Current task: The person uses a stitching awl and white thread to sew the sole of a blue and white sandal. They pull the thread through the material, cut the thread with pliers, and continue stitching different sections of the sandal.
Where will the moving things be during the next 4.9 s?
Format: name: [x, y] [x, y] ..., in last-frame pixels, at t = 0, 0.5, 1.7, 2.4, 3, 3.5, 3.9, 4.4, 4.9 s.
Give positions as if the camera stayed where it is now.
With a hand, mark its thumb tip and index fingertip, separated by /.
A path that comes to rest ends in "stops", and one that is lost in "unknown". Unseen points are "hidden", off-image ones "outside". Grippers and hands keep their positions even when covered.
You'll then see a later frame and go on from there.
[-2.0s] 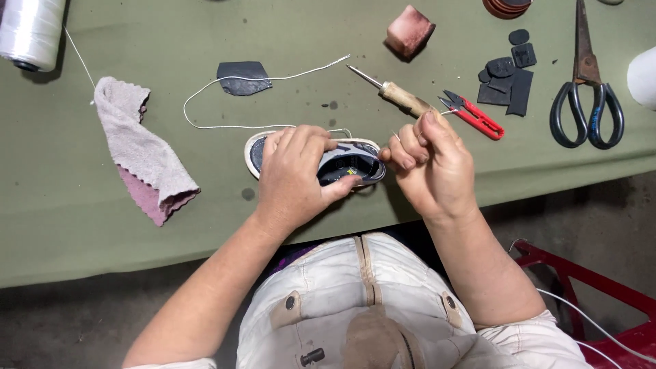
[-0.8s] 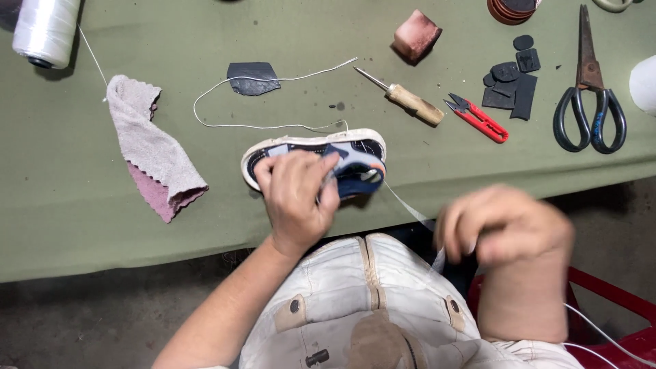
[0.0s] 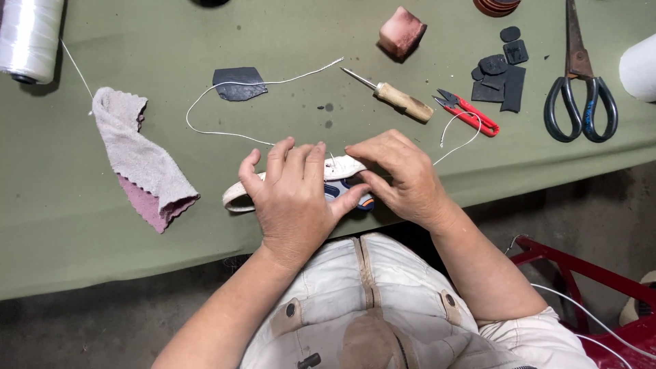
blue and white sandal: [326, 181] [318, 168] [320, 139] [306, 141] [305, 144] [315, 156] [314, 159] [325, 161] [331, 170]
left hand: [372, 182]/[319, 150] [315, 168]/[290, 143] [307, 148]/[296, 118] [289, 160]/[290, 165] [303, 165]/[314, 130] [312, 177]/[333, 154] [322, 184]/[348, 156] [328, 169]/[323, 172] [317, 163]/[318, 169]
right hand: [360, 165]/[350, 152] [363, 153]/[363, 122] [296, 186]/[304, 196] [377, 122]/[361, 135] [370, 107]/[369, 112] [357, 128]/[345, 112] [374, 142]/[355, 114] [369, 144]/[356, 125] [382, 136]/[376, 122]

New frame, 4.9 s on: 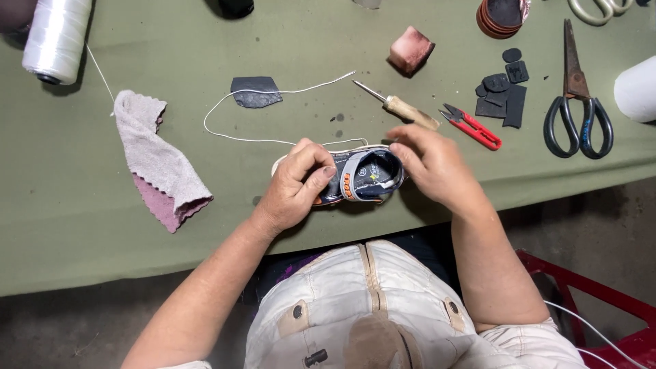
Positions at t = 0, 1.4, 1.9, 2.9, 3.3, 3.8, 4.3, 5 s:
white thread: [205, 121] [216, 115] [216, 122] [225, 122] stops
left hand: [332, 166]/[332, 173] [250, 130]/[248, 127] [362, 135]/[387, 122] [353, 126]/[353, 112] [347, 150]/[346, 139] [346, 153]/[343, 141] [322, 150]/[329, 140] [333, 187]/[323, 191]
right hand: [393, 144]/[387, 130] [401, 136]/[391, 121] [398, 143]/[390, 122] [397, 139]/[393, 118] [400, 127]/[392, 116] [403, 126]/[393, 119] [396, 124]/[383, 119] [391, 127]/[378, 124]

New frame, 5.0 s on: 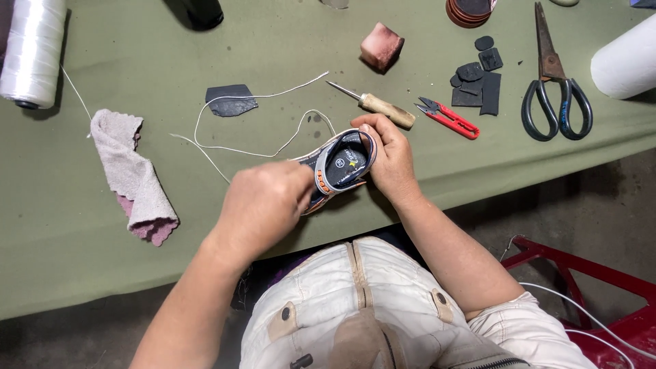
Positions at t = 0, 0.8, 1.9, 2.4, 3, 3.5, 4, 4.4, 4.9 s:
left hand: [311, 189]/[301, 194] [322, 166]/[326, 150] [320, 154]/[327, 159] [316, 148]/[321, 158] [321, 145]/[324, 149] [328, 151]/[324, 154] [327, 148]/[319, 156] [335, 132]/[321, 156] [335, 131]/[323, 157]
right hand: [364, 125]/[352, 123] [365, 125]/[354, 119] [375, 168]/[377, 169] [621, 126]/[622, 88] [345, 186]/[358, 185] [296, 98]/[281, 95] [367, 142]/[343, 138] [390, 130]/[381, 101] [437, 128]/[444, 101]

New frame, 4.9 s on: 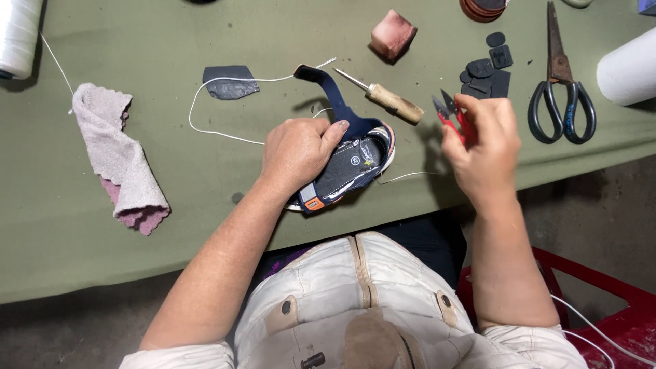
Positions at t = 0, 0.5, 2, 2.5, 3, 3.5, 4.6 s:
blue and white sandal: [341, 167] [344, 167] [355, 171] [349, 173] [348, 172] [348, 175] [337, 173]
red thread snips: [456, 119] [446, 119] [410, 143] [382, 147] [372, 146] [367, 156] [382, 147]
left hand: [343, 123]/[327, 150] [345, 120]/[322, 151] [342, 135]/[346, 139] [352, 135]/[344, 138] [352, 138]/[344, 142] [354, 142]/[344, 144] [296, 118]/[301, 125]
right hand: [447, 125]/[457, 97] [444, 119]/[445, 108] [404, 153]/[407, 133] [387, 158]/[392, 139] [385, 153]/[385, 137] [378, 148]/[377, 140] [391, 153]/[397, 138]

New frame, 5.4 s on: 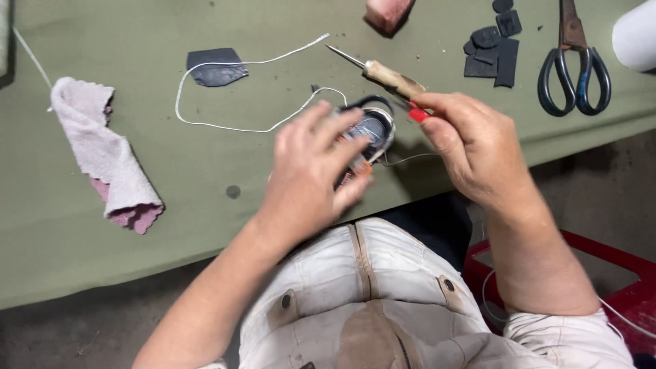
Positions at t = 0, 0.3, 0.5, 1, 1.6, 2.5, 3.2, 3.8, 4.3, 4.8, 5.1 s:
blue and white sandal: [354, 146] [340, 137] [330, 133] [319, 124] [317, 125] [316, 123] [318, 125] [319, 124] [333, 153] [332, 146] [340, 147]
red thread snips: [416, 113] [416, 132] [406, 146] [396, 133] [382, 130] [382, 131] [389, 127] [394, 128] [361, 142] [365, 136] [364, 193]
left hand: [369, 172]/[364, 140] [348, 117]/[318, 108] [332, 110]/[309, 107] [322, 99]/[306, 102] [319, 96]/[304, 99] [318, 97]/[301, 101] [318, 97]/[301, 101] [304, 89]/[291, 112] [341, 147]/[325, 148] [336, 157]/[330, 157] [313, 151]/[327, 159]
right hand: [426, 121]/[415, 98] [399, 140]/[399, 127] [380, 159]/[393, 131] [386, 144]/[394, 120] [372, 139]/[383, 118] [373, 136]/[380, 121] [384, 134]/[385, 121] [388, 134]/[390, 120] [348, 145]/[343, 106] [349, 142]/[355, 135] [329, 185]/[337, 178]

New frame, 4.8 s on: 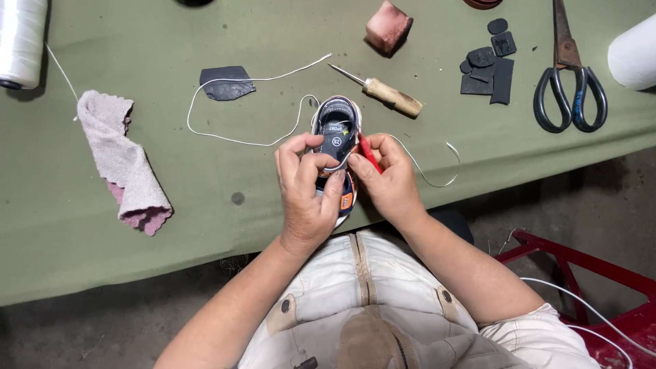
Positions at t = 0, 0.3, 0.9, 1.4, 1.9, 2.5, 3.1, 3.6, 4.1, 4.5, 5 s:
blue and white sandal: [334, 159] [341, 160] [343, 168] [349, 169] [346, 128] stops
red thread snips: [367, 151] [364, 204] [366, 166] [378, 202] [385, 174] [351, 164] [344, 165] [340, 160] [341, 151] [342, 157] [341, 157]
left hand: [338, 169]/[332, 169] [316, 163]/[329, 171] [305, 175]/[313, 147] [320, 155]/[314, 148] [325, 146]/[313, 144] [322, 151]/[307, 147] [321, 158]/[307, 154] stops
right hand: [351, 156]/[358, 149] [331, 196]/[338, 189] [352, 163]/[347, 146] [351, 197]/[355, 196] [377, 183]/[373, 145] [342, 169]/[351, 134] [336, 170]/[348, 152] [337, 167]/[344, 153] [343, 159]/[349, 151] [338, 167]/[346, 152] [338, 161]/[344, 153]

